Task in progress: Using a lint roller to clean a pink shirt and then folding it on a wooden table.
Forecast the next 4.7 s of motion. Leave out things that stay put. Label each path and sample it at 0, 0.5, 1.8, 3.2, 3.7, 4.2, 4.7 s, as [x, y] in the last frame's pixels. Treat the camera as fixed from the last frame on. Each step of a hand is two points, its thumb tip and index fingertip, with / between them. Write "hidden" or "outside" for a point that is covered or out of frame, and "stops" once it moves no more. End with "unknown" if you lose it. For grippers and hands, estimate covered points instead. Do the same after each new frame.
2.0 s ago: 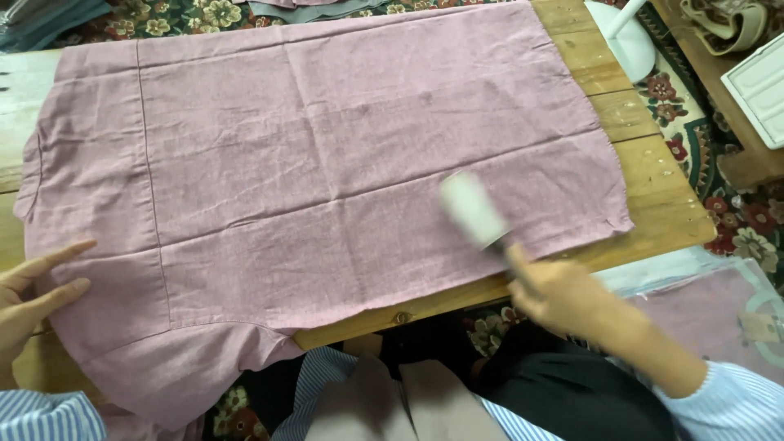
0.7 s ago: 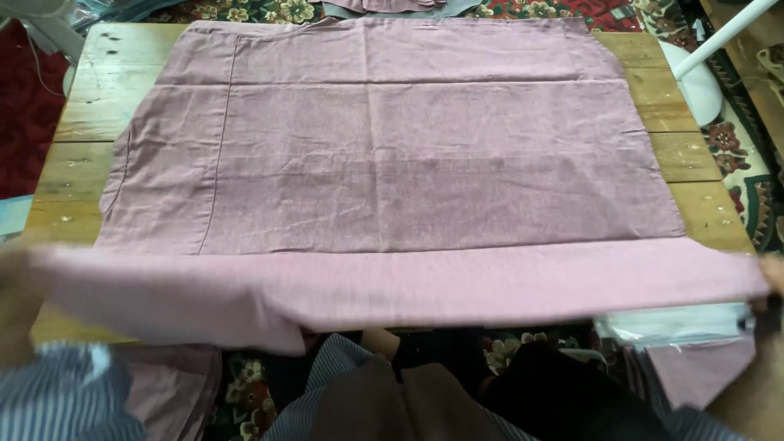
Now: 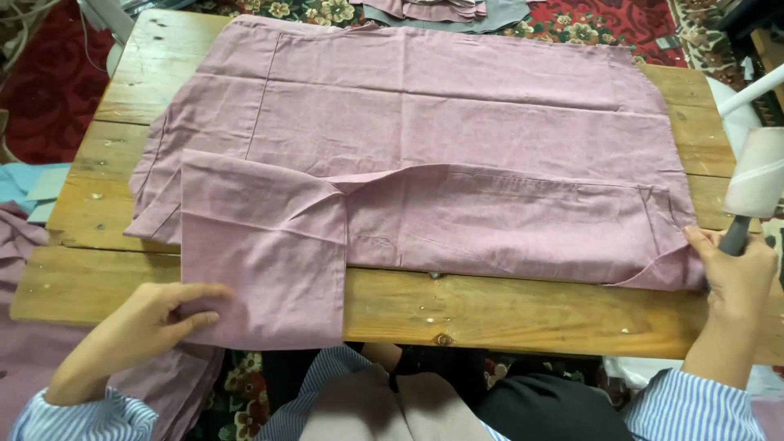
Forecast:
lint roller with gray handle: [751, 192] [731, 189] outside [772, 231] outside [716, 147] [748, 188]
left hand: [213, 325]/[230, 283] [197, 73]/[215, 71] [183, 193]/[156, 155] [162, 218]/[159, 184] [171, 236]/[171, 200] [186, 202]/[192, 186] [196, 239]/[199, 205]
right hand: [689, 229]/[703, 235] [680, 234]/[689, 239] [713, 220]/[744, 230] [706, 278]/[730, 286] [781, 266]/outside [688, 213]/[708, 216] [703, 246]/[730, 236]

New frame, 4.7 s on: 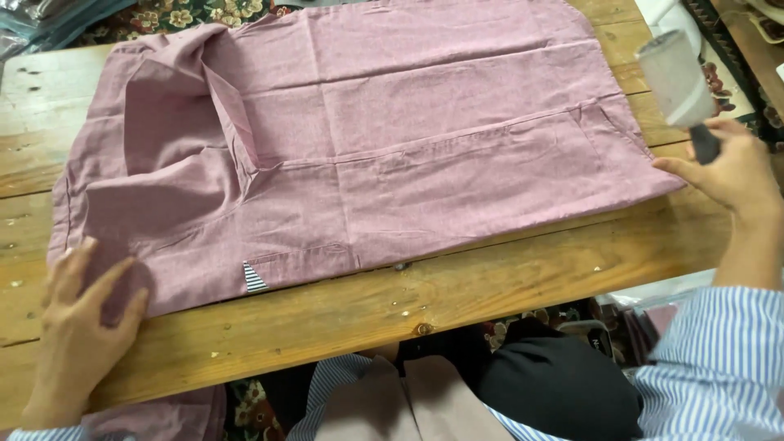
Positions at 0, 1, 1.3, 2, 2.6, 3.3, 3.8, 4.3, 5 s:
lint roller with gray handle: [684, 96] outside [717, 135] [631, 63] [658, 188] [542, 188] [615, 191] [634, 187] [525, 184]
left hand: [138, 299]/[129, 262] [113, 333]/[156, 283] [108, 340]/[143, 295] [286, 319]/[300, 257] [318, 283]/[320, 220] [318, 279]/[322, 217] [316, 277]/[320, 216] [167, 289]/[129, 241] [78, 304]/[24, 269]
right hand: [654, 164]/[677, 147] [721, 124]/[760, 129] [675, 203]/[710, 205] [621, 129]/[653, 130] [649, 251]/[660, 227] [562, 250]/[565, 213] [607, 258]/[616, 220] [621, 254]/[634, 220] [550, 260]/[551, 217]

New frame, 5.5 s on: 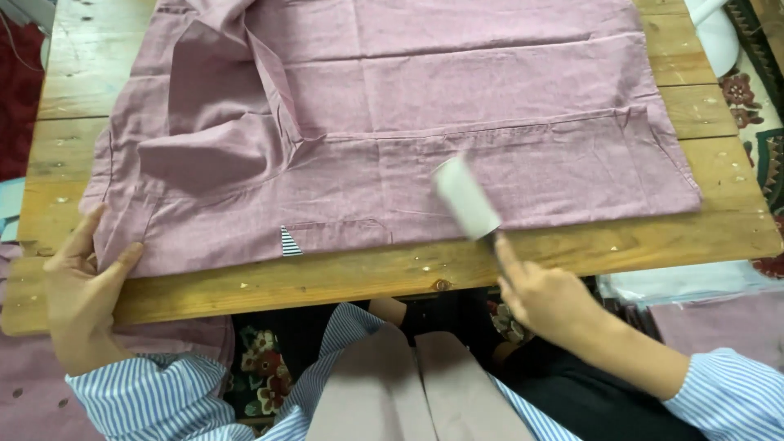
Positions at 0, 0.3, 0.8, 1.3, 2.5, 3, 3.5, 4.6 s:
pink long-sleeved shirt: [382, 129] [387, 129] [382, 130] [379, 125] [377, 129] [374, 130] [366, 127] [374, 127]
lint roller with gray handle: [473, 209] [642, 192] [483, 203] [518, 180] [252, 203] [226, 243] [264, 203] [472, 168]
left hand: [141, 247]/[100, 205] [146, 248]/[129, 219] [141, 245]/[120, 221] [155, 250]/[119, 216] [152, 266]/[114, 223] [147, 276]/[116, 222] [137, 279]/[107, 225] [123, 276]/[93, 226]
right hand: [508, 283]/[509, 236] [620, 262]/[642, 225] [523, 274]/[520, 227] [526, 255]/[537, 209] [333, 220]/[286, 206] [306, 228]/[257, 218] [347, 214]/[305, 206] [521, 225]/[504, 189]

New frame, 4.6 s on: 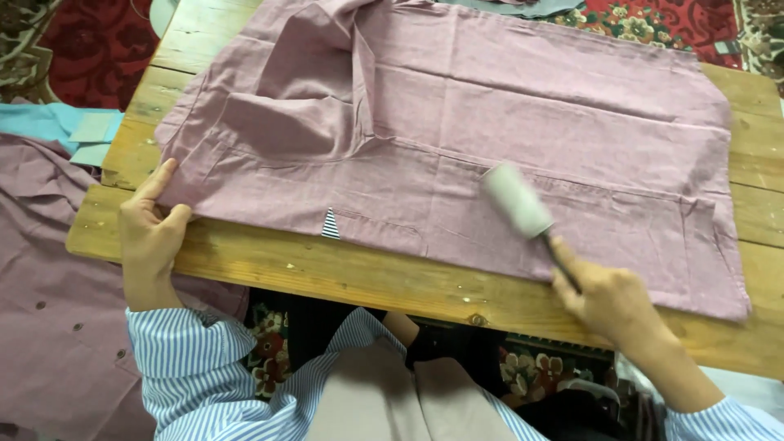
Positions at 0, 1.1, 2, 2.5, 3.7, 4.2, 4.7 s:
pink long-sleeved shirt: [447, 147] [451, 151] [446, 147] [445, 148] [439, 148] [484, 163] [483, 165]
lint roller with gray handle: [524, 213] [634, 270] [709, 262] [594, 249] [748, 215] [533, 230] [545, 236]
left hand: [181, 213]/[172, 161] [181, 215]/[168, 167] [174, 212]/[160, 163] [173, 215]/[158, 168] [205, 201]/[188, 172] [233, 215]/[227, 189] [234, 212]/[228, 186]
right hand: [557, 281]/[550, 241] [639, 358]/[646, 309] [682, 327]/[704, 285] [611, 333]/[607, 286] [731, 262]/[752, 288] [566, 294]/[580, 259] [565, 312]/[573, 272]

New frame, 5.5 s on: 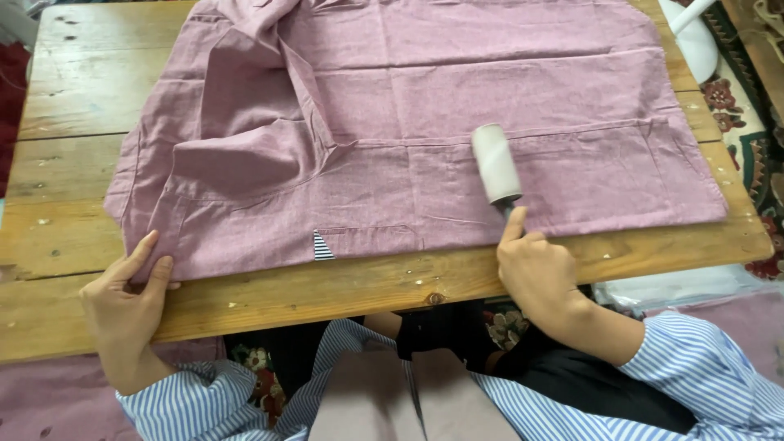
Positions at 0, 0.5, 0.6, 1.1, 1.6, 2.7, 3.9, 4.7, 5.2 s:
pink long-sleeved shirt: [410, 135] [408, 138] [407, 138] [410, 139] [414, 146] [413, 137] [389, 124] [418, 124] [412, 127]
lint roller with gray handle: [500, 178] [375, 225] [370, 224] [506, 184] [596, 191] [506, 124] [343, 171] [314, 55] outside
left hand: [170, 259]/[153, 234] [167, 262]/[149, 237] [168, 262]/[150, 237] [160, 264]/[138, 239] [161, 270]/[139, 245] [208, 251]/[170, 214] [326, 227]/[297, 191] stops
right hand: [523, 249]/[523, 205] [445, 274]/[417, 242] [435, 276]/[411, 241] [537, 248]/[529, 213] [617, 264]/[624, 224] [515, 182]/[522, 182] [353, 182]/[366, 165] [349, 86]/[345, 70] [368, 11]/outside

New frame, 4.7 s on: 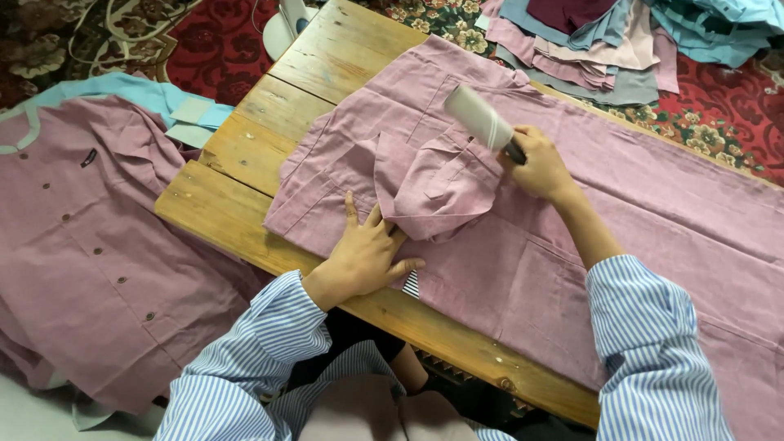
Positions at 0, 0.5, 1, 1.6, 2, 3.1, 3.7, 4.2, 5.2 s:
pink long-sleeved shirt: [539, 223] [538, 226] [536, 228] [532, 230] [522, 235] [524, 215] [528, 227] [530, 231] [522, 236]
lint roller with gray handle: [486, 125] [590, 69] [501, 165] [358, 321] [538, 165] [432, 190] [414, 169] [423, 221] [523, 189]
left hand: [422, 266]/[411, 225] [423, 265]/[414, 222] [425, 259]/[426, 203] [395, 233]/[408, 216] [307, 270]/[320, 221] [306, 344]/[312, 270] [337, 340]/[344, 284] [321, 323]/[277, 241] [393, 117]/[418, 149]
right hand: [500, 162]/[503, 148] [561, 120]/[570, 108] unknown

